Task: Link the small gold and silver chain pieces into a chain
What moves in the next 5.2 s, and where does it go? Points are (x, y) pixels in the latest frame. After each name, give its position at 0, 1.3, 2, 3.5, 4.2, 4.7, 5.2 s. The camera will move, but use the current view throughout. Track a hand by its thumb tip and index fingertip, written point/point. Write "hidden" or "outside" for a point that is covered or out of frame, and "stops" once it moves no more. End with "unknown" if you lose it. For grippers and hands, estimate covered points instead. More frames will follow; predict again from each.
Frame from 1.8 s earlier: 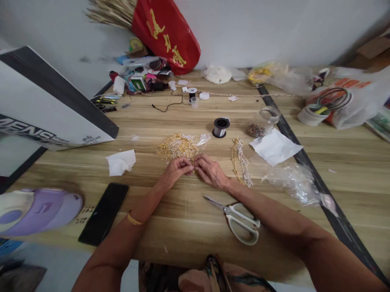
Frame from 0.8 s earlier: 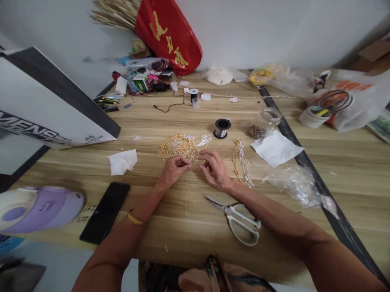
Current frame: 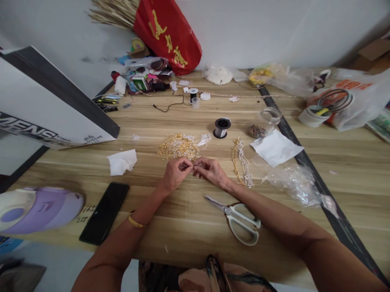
right hand: (194, 168)/(193, 169) (199, 161)/(194, 160) (196, 166)/(196, 168) (199, 162)/(198, 168) (199, 162)/(195, 168) (206, 154)/(198, 159) (205, 154)/(200, 162)

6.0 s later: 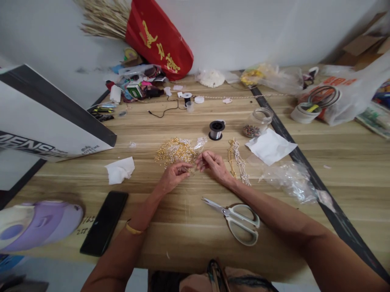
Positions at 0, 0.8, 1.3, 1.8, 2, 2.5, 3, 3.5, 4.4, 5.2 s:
white-handled scissors: (233, 218) (233, 218) (233, 218) (233, 218) (233, 218) (233, 218) (233, 218) (233, 218) (224, 213) (218, 207)
thin gold and silver chain: (193, 167) (191, 168) (191, 167) (193, 168) (195, 170) (198, 186) (193, 180) (194, 179) (196, 179) (197, 177)
left hand: (192, 175)/(193, 168) (190, 171)/(189, 167) (188, 170)/(190, 167) (192, 175)/(192, 174) (194, 180)/(195, 178) (200, 188)/(199, 185) (194, 176)/(193, 180) (196, 175)/(192, 177) (199, 177)/(197, 179) (200, 177)/(197, 176)
right hand: (203, 154)/(200, 161) (192, 168)/(192, 171) (194, 168)/(196, 172) (198, 159)/(198, 162) (198, 155)/(201, 159) (202, 158)/(202, 158) (243, 193)/(241, 180) (237, 226)/(224, 210) (235, 221)/(217, 210) (225, 204)/(215, 209)

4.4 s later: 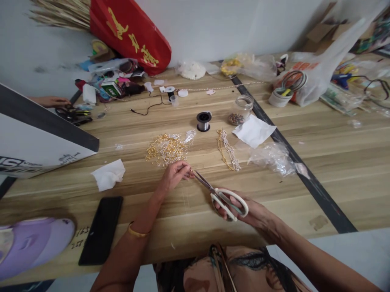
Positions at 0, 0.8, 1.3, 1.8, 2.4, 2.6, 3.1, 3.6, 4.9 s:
white-handled scissors: (221, 197) (214, 192) (211, 190) (209, 188) (220, 201) (224, 203) stops
left hand: (193, 168)/(191, 171) (194, 167)/(191, 168) (194, 167)/(193, 168) (195, 168)/(194, 168) (188, 164)/(188, 165) (185, 165)/(188, 165) (188, 169)/(192, 170) (186, 167)/(187, 168) (188, 177)/(185, 181)
right hand: (231, 201)/(213, 195) (220, 188)/(211, 195) (215, 184)/(208, 191) (211, 184)/(208, 190) (221, 206)/(213, 199) (228, 208)/(216, 199) (204, 186)/(195, 169) (192, 174)/(193, 177) (196, 173)/(198, 175)

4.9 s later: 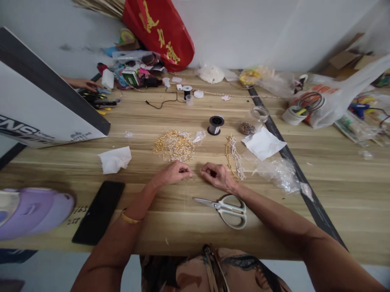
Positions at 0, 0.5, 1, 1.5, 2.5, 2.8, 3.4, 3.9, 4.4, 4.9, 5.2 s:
thin gold and silver chain: (196, 174) (192, 173) (198, 172) (198, 172) (192, 166) (191, 167) (186, 170) (184, 172) (183, 172) stops
left hand: (193, 176)/(189, 179) (195, 179)/(191, 183) (195, 177)/(194, 177) (196, 173)/(196, 172) (180, 172)/(182, 170) (177, 172)/(178, 174) (172, 172)/(169, 174) (163, 173)/(165, 172) (162, 170)/(166, 170) (159, 169)/(159, 171) (156, 169)/(159, 170)
right hand: (202, 173)/(203, 175) (200, 182)/(190, 175) (204, 171)/(202, 172) (199, 178)/(195, 172) (205, 166)/(203, 168) (205, 166)/(204, 168) (204, 170)/(202, 171) (202, 174)/(202, 176) (200, 177)/(198, 176) stops

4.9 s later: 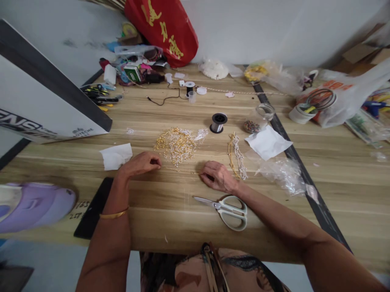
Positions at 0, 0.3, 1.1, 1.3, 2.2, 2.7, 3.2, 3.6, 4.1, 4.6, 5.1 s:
thin gold and silver chain: (182, 170) (181, 171) (180, 171) (180, 170) (178, 171) (178, 171) (179, 171) (185, 172) (197, 170) (198, 170) (202, 167)
left hand: (159, 167)/(159, 169) (157, 167)/(159, 168) (154, 167)/(157, 165) (154, 166)/(156, 165) (153, 167)/(151, 168) (151, 165)/(151, 167) (158, 165)/(157, 165) (180, 161)/(179, 161) (199, 165)/(194, 172) (199, 167)/(196, 172) (200, 166)/(198, 170)
right hand: (202, 176)/(199, 176) (201, 176)/(198, 177) (204, 168)/(206, 173) (206, 165)/(208, 171) (202, 175)/(202, 175) (203, 174)/(203, 176) (202, 173)/(203, 175) (206, 169)/(200, 167) (202, 179)/(197, 177) (203, 174)/(200, 171) (207, 166)/(206, 168)

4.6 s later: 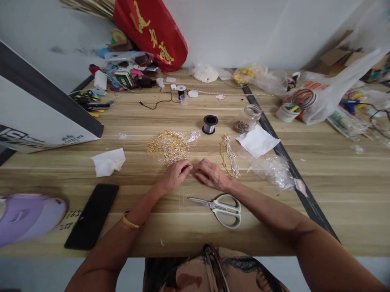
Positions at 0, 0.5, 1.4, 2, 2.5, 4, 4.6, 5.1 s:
thin gold and silver chain: (191, 171) (195, 168) stops
left hand: (192, 168)/(190, 173) (193, 167)/(192, 171) (197, 176)/(194, 178) (195, 171)/(197, 174) (196, 166)/(194, 168) stops
right hand: (196, 175)/(193, 172) (200, 167)/(199, 169) (203, 160)/(203, 162) (202, 160)/(202, 161) (200, 168)/(201, 169) stops

